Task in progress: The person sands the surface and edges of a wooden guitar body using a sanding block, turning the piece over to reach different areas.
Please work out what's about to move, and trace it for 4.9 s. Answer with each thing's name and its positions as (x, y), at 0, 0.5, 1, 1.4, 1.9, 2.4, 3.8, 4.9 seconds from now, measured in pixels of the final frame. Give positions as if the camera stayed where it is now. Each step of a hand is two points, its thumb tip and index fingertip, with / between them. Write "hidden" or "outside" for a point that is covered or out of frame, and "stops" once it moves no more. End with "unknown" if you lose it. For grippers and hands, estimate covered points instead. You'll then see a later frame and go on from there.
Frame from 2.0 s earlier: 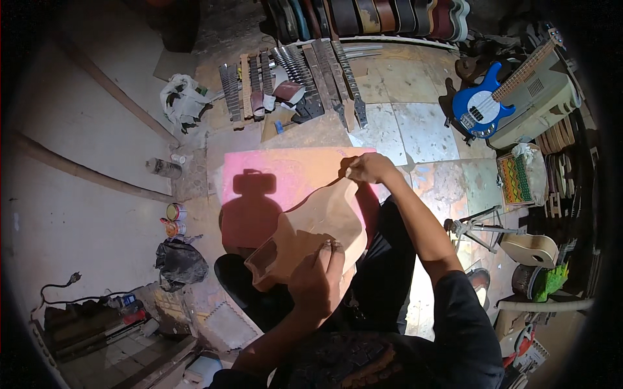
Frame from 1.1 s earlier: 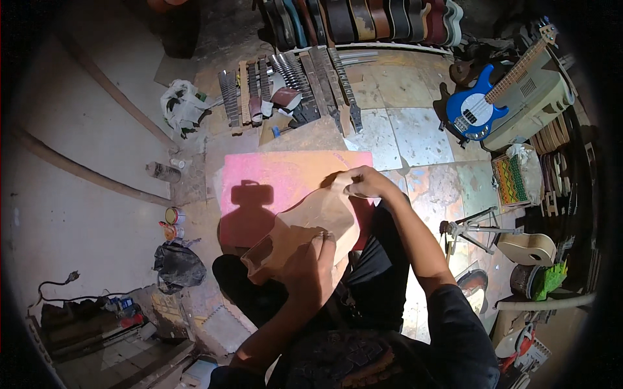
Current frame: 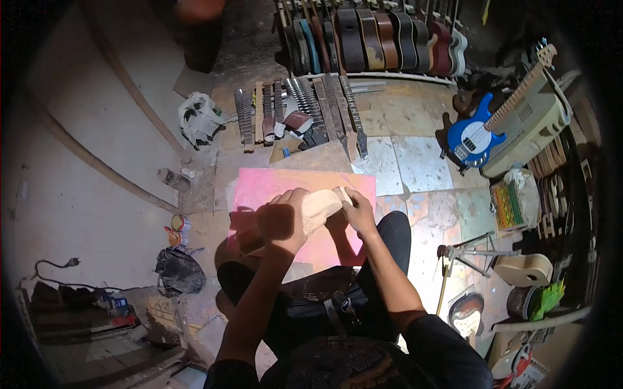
unfinished wooden guitar body: (310, 212) (288, 206) (286, 197) (292, 197) (286, 202) (285, 205) (295, 211) (297, 215)
sanding block: (345, 196) (318, 186) (316, 179) (321, 172) (297, 193) (305, 183) (291, 178) (285, 201)
left hand: (318, 212)/(304, 199) (300, 208)/(283, 187) (289, 206)/(273, 186) (302, 207)/(279, 188) (296, 207)/(275, 193) (297, 212)/(278, 193) (296, 219)/(280, 209) (281, 217)/(282, 214)
right hand: (342, 200)/(346, 188) (315, 197)/(321, 176) (309, 187)/(317, 167) (307, 184)/(315, 161) (299, 206)/(307, 184) (303, 199)/(302, 176) (301, 192)/(292, 166) (296, 223)/(276, 197)

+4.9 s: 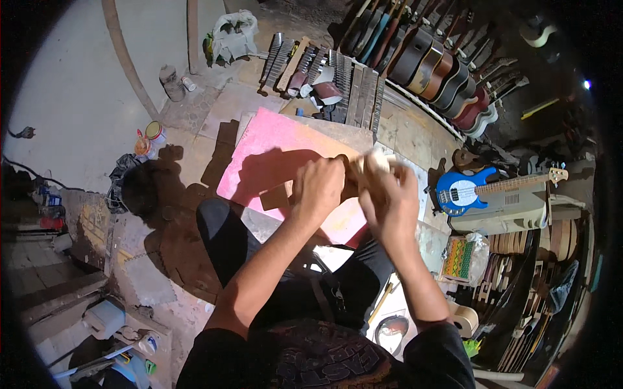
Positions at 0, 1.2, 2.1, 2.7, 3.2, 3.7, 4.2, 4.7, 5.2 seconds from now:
unfinished wooden guitar body: (348, 183) (338, 180) (333, 177) (333, 169) (342, 164) (340, 168) (337, 167) (343, 166) (329, 160)
sanding block: (373, 166) (369, 173) (363, 175) (355, 173) (387, 162) (364, 179) (379, 160) (383, 156) (343, 167)
left hand: (330, 176)/(331, 174) (335, 168)/(331, 163) (340, 177)/(324, 163) (332, 172)/(324, 159) (335, 175)/(325, 161) (338, 180)/(327, 160) (335, 178)/(324, 164) (344, 183)/(329, 164) (324, 163)/(313, 151)
right hand: (367, 192)/(369, 159) (357, 194)/(362, 162) (352, 197)/(359, 169) (339, 195)/(351, 173) (374, 172)/(389, 154) (355, 193)/(364, 167) (371, 179)/(382, 153) (378, 170)/(387, 149) (336, 185)/(343, 159)

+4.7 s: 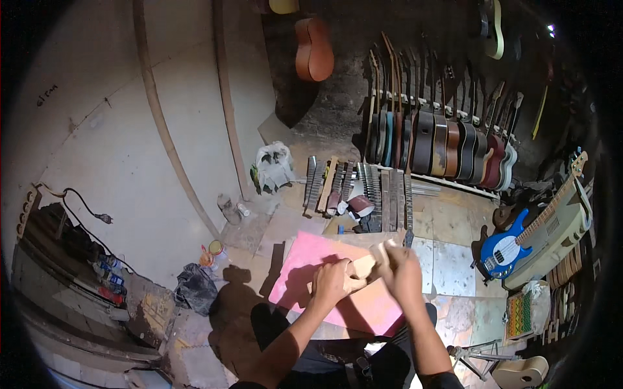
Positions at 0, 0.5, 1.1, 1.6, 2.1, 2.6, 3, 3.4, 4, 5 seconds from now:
unfinished wooden guitar body: (360, 268) (350, 266) (356, 268) (356, 269) (358, 264) (347, 267) (324, 266) (326, 268) (353, 268) (356, 273)
sanding block: (383, 254) (349, 270) (360, 270) (385, 253) (385, 255) (393, 252) (365, 263) (371, 258) (366, 268) (379, 270)
left hand: (362, 281)/(350, 269) (345, 269)/(337, 261) (353, 281)/(347, 265) (360, 280)/(345, 268) (351, 272)/(339, 258) (331, 255)/(322, 245) (286, 242)/(286, 239) (314, 261)/(301, 246) (356, 278)/(347, 260) (360, 285)/(353, 265)
right hand: (381, 266)/(385, 247) (346, 283)/(347, 264) (360, 285)/(362, 263) (378, 266)/(383, 246) (384, 259)/(384, 256) (393, 252)/(394, 246) (364, 268)/(366, 257) (367, 262)/(375, 251) (359, 278)/(372, 260) (375, 281)/(381, 262)

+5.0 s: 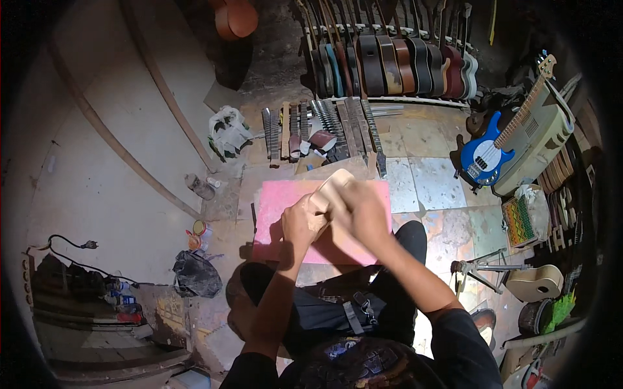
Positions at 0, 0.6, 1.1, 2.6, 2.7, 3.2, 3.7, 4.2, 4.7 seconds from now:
unfinished wooden guitar body: (319, 204) (319, 206) (328, 214) (335, 216) (330, 216) (336, 212) (329, 214) stops
sanding block: (338, 194) (322, 201) (336, 183) (353, 184) (342, 204) (359, 183) (334, 214) (353, 180) (335, 205)
left hand: (327, 215)/(315, 197) (323, 218)/(311, 211) (335, 219)/(317, 215) (343, 226)/(324, 211) (340, 228)/(320, 214) (344, 226)/(319, 215) (334, 225)/(313, 215) (334, 224)/(314, 209) (328, 226)/(317, 206)
right hand: (337, 207)/(337, 186) (326, 213)/(322, 190) (339, 199)/(335, 174) (356, 203)/(352, 179) (347, 222)/(340, 198) (356, 206)/(354, 178) (340, 228)/(330, 203) (351, 200)/(351, 178) (337, 223)/(334, 197)

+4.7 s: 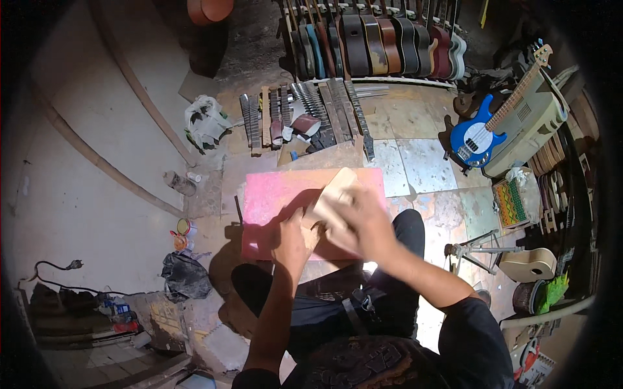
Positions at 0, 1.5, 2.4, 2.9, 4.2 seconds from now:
unfinished wooden guitar body: (319, 211) (302, 213) (301, 207) (312, 211) (307, 198)
left hand: (322, 225)/(308, 204) (275, 234)/(274, 220) (251, 219)/(248, 208) (284, 199)/(259, 187) (284, 188)/(248, 183)
right hand: (334, 226)/(330, 197) (365, 184)/(377, 185) (380, 177)/(379, 178) (382, 188)/(382, 187) (387, 182)/(385, 185)

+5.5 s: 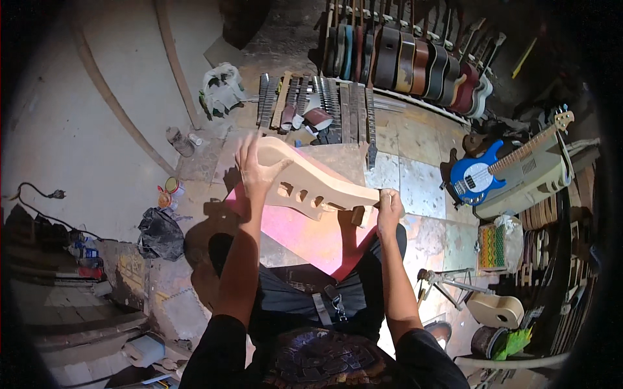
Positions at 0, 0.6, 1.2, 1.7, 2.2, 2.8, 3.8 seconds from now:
unfinished wooden guitar body: (310, 185) (310, 189) (307, 197) (310, 201) (309, 204) (263, 178) (323, 187)
left hand: (289, 164)/(258, 132) (274, 162)/(253, 149) (264, 167)/(244, 156) (262, 173)/(245, 164) (246, 167)/(237, 167) (231, 168)/(212, 131) (305, 193)/(319, 155)
right hand: (384, 191)/(381, 192) (353, 192)/(392, 189) (365, 204)/(376, 201) (356, 205)/(388, 208) (376, 218)/(374, 214) (325, 230)/(323, 237) (373, 202)/(382, 185)

